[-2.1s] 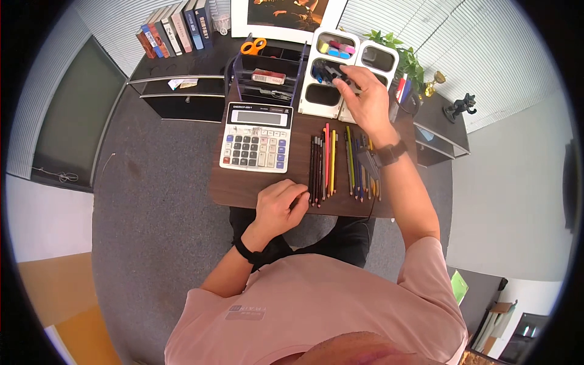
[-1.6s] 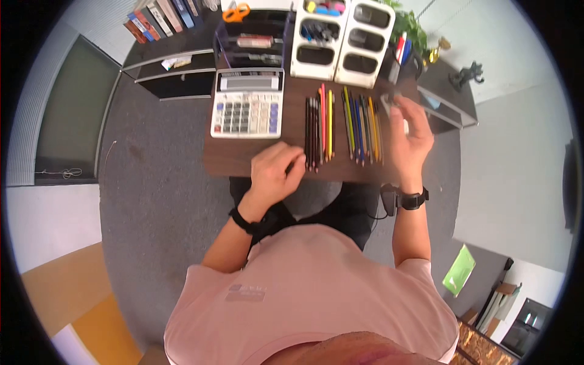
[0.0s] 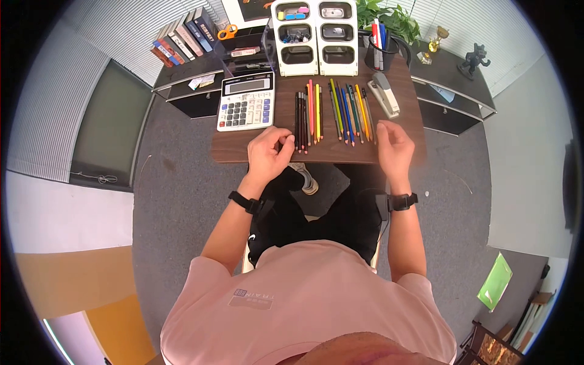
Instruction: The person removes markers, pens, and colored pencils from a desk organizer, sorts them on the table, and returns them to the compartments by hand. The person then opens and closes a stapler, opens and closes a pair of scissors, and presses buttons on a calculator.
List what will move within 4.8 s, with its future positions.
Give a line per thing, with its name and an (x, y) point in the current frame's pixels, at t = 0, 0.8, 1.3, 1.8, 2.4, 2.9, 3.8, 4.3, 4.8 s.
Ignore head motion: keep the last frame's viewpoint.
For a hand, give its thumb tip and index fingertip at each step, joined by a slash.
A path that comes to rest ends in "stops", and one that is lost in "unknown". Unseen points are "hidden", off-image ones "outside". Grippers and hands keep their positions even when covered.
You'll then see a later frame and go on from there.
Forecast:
light orange pencil: (308, 115) (308, 115) (308, 115) (308, 115) (308, 115) (308, 115) (310, 97) (313, 99) (320, 111)
pink pencil: (311, 109) (311, 109) (311, 109) (311, 109) (311, 109) (311, 109) (315, 93) (319, 95) (324, 108)
bright yellow pencil: (318, 113) (318, 113) (318, 113) (318, 113) (318, 113) (318, 113) (323, 94) (326, 96) (333, 113)
olive green pencil: (337, 108) (337, 108) (337, 108) (337, 108) (337, 108) (337, 108) (332, 94) (335, 94) (339, 108)
blue pencil: (348, 116) (348, 116) (348, 116) (348, 116) (348, 116) (348, 116) (345, 102) (348, 103) (352, 117)
left hand: (290, 138)/(288, 136) (234, 214)/(236, 212) (267, 224)/(273, 214) (302, 128)/(306, 127) (296, 126)/(298, 126) (288, 125)/(291, 125) (293, 127)/(295, 125) (302, 131)/(299, 126) (308, 133)/(299, 127)
right hand: (380, 125)/(380, 123) (429, 207)/(429, 201) (378, 235)/(375, 218) (400, 134)/(392, 129) (395, 127)/(392, 128) (389, 127)/(388, 128) (309, 147)/(315, 112) (312, 145)/(319, 114) (388, 115)/(386, 116)

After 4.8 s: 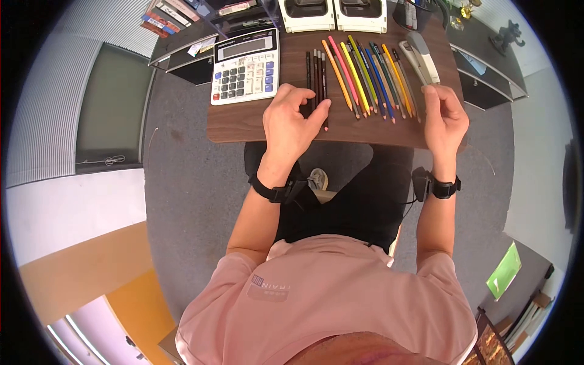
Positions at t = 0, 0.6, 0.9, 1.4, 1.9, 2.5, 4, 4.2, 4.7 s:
black pencil: (308, 86) (304, 83) (303, 78) (303, 98) stops
pair of dark pencils with gray ends: (318, 88) (323, 83) (324, 82) (327, 79) (304, 61) (305, 15) stops
dark maroon pencil: (324, 90) (324, 90) (324, 90) (324, 90) (324, 90) (324, 90) (302, 51) (300, 23) (297, 13)
left hand: (325, 104)/(312, 96) (329, 108)/(308, 111) (324, 106)/(307, 108) (322, 100)/(309, 102) (301, 79)/(291, 89) (298, 14)/(303, 28) (297, 73)/(292, 83) (302, 31)/(287, 44) (287, 17)/(274, 13)
right hand: (428, 89)/(425, 89) (419, 90)/(416, 95) (419, 90)/(416, 94) (419, 89)/(416, 96) stops

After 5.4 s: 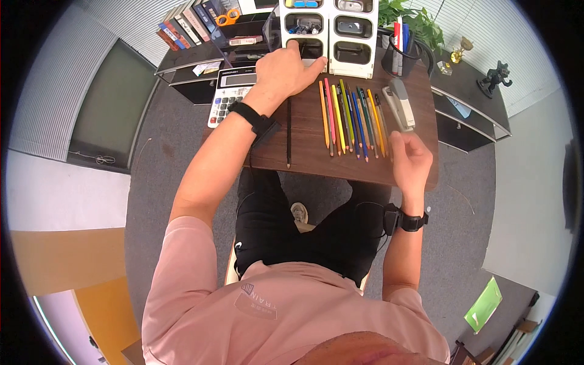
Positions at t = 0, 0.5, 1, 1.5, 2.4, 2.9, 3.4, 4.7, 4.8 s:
left hand: (325, 62)/(290, 54) (316, 65)/(293, 52) (301, 70)/(292, 54) (295, 69)/(295, 56) (281, 117)/(273, 90) (311, 156)/(311, 138) (309, 156)/(305, 140) (204, 316)/(268, 233) (225, 306)/(290, 216)
right hand: (393, 134)/(391, 142) (393, 134)/(391, 141) (393, 134)/(391, 141) (393, 134)/(391, 141) (393, 133)/(391, 139) (393, 132)/(391, 138) (392, 132)/(391, 138) (426, 361)/(424, 289) (423, 361)/(423, 293)

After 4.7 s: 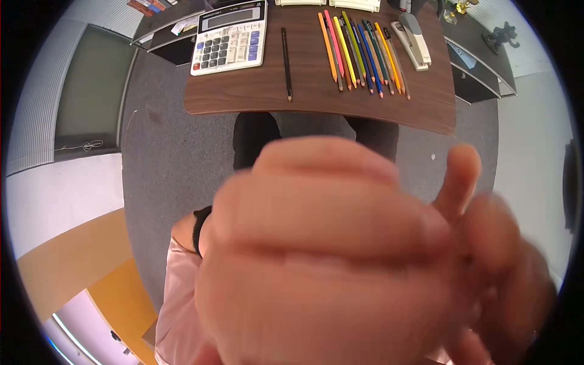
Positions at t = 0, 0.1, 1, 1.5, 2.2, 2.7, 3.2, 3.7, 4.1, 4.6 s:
blue pencil: (370, 61) (370, 61) (370, 61) (370, 61) (370, 61) (370, 61) (369, 50) (362, 41) (360, 36) (355, 35)
left hand: (206, 323)/(294, 186) (232, 306)/(326, 152) (373, 303)/(410, 178) (369, 293)/(378, 173) (277, 218)/(223, 78) (288, 71)/(290, 68) (290, 71)/(289, 74) stops
right hand: (476, 338)/(508, 258) (474, 338)/(504, 264) outside unknown

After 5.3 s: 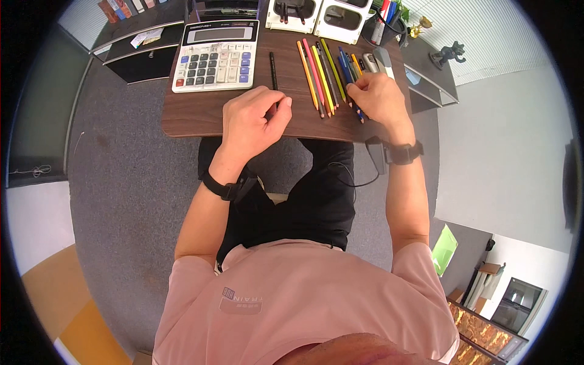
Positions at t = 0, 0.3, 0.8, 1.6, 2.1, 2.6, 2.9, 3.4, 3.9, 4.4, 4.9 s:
pair of gray-brown pencils: (328, 75) (328, 75) (328, 75) (327, 71) (326, 72) (329, 72) (333, 82) (334, 91) (303, 97) (307, 80) (319, 23)
left hand: (286, 100)/(283, 100) (286, 100)/(283, 100) (286, 100)/(283, 100) (286, 100)/(283, 100) (286, 100)/(283, 100) (286, 100)/(283, 100) (286, 100)/(283, 100) (291, 99)/(289, 97) (306, 99)/(315, 107) (303, 82)/(317, 95) (280, 86)/(279, 88)
right hand: (351, 88)/(355, 92) (355, 86)/(361, 91) (346, 92)/(352, 92) (338, 94)/(345, 96) (331, 95)/(337, 95) (334, 95)/(342, 96) (339, 110)/(347, 111) (338, 118)/(342, 123) (305, 124)/(307, 134) (323, 129)/(321, 108) (326, 47)/(327, 32)

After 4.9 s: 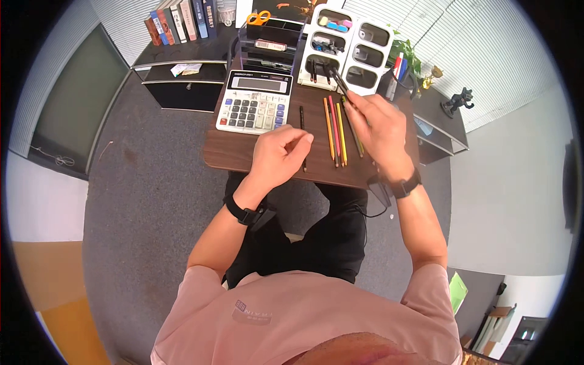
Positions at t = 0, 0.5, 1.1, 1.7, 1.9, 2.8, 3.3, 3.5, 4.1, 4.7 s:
pair of gray-brown pencils: (341, 86) (328, 72) (323, 74) stops
left hand: (308, 137)/(307, 139) (304, 145)/(301, 147) (338, 222)/(343, 192) (325, 150)/(324, 151) (307, 140)/(303, 141) (300, 140)/(296, 142) (305, 143)/(300, 145) (307, 146)/(303, 146) stops
right hand: (346, 108)/(348, 95) (332, 78)/(336, 67) (340, 205)/(297, 192) (356, 197)/(356, 189) (382, 178)/(382, 170) (400, 167)/(399, 164) (398, 168)/(397, 165) (397, 167)/(397, 165) (366, 166)/(367, 161) (334, 168)/(341, 167)

